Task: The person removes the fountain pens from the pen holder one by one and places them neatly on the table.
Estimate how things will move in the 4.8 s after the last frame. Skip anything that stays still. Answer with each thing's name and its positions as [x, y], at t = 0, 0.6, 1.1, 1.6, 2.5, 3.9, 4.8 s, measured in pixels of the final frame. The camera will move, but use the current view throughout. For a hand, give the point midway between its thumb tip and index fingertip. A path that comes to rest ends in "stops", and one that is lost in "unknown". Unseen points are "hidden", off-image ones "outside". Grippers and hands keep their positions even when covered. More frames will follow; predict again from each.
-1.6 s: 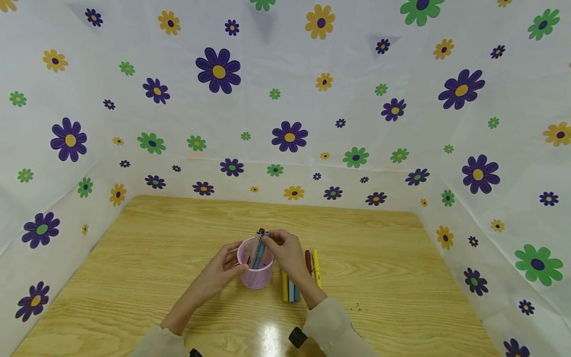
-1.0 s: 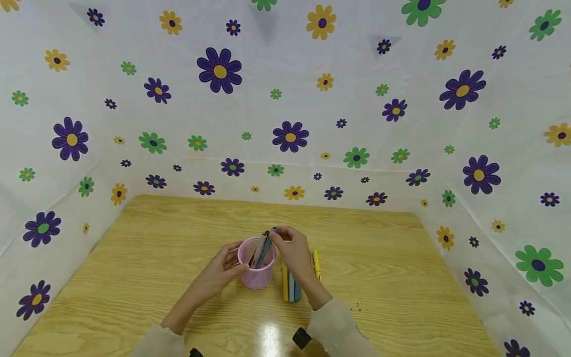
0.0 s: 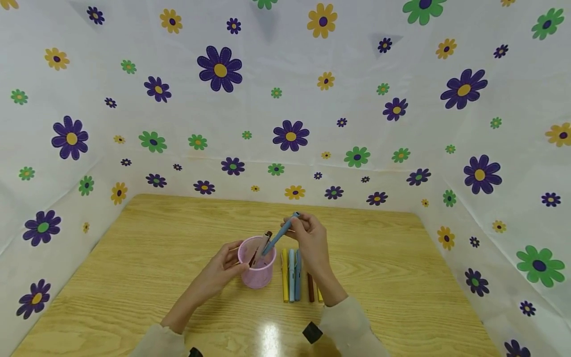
blue fountain pen: [279, 235] [302, 228] [314, 230] [325, 233] [340, 244] [340, 264] [332, 272]
right hand: [294, 215] [314, 211] [325, 212] [336, 214] [348, 222] [342, 239] [332, 247]

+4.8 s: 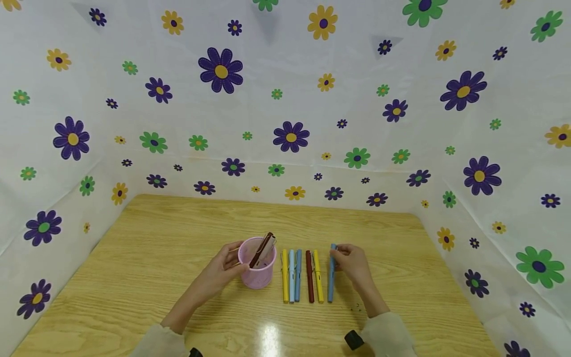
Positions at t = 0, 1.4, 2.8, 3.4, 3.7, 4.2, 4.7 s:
pale pinkish-gray fountain pen: [265, 252] [265, 252] [265, 252] [264, 253] [264, 253] [269, 249] [280, 238]
right hand: [332, 248] [326, 249] [282, 238] [271, 240] [271, 241] [276, 235] [289, 223]

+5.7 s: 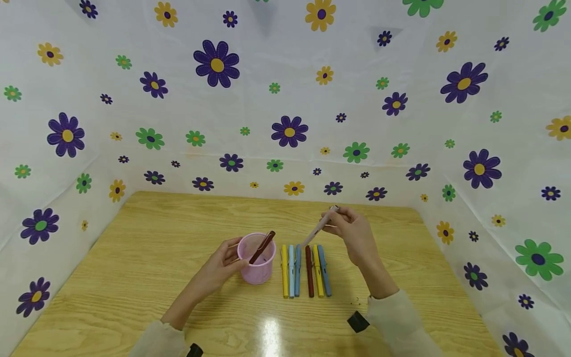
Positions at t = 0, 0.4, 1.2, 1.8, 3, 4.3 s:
pale pinkish-gray fountain pen: [319, 227] [337, 232] [351, 243] [353, 251] [340, 264] [336, 271]
right hand: [327, 211] [342, 215] [354, 219] [352, 227] [338, 240] [333, 248]

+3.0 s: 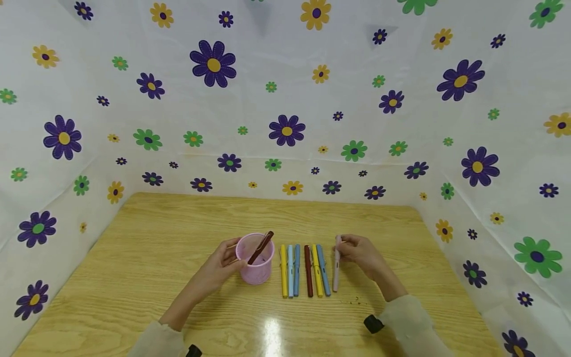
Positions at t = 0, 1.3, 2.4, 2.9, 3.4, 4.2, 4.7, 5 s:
right hand: [337, 240] [332, 248] [325, 235] [301, 232] [283, 234] [267, 235] [268, 228] [270, 222]

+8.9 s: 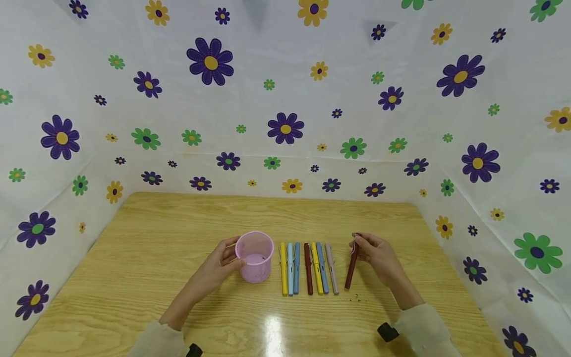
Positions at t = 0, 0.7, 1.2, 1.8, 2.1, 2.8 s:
dark red fountain pen: [352, 262] [350, 267] [344, 266] [342, 266] stops
right hand: [354, 235] [349, 241] [344, 241] [340, 242] [340, 243] [344, 239]

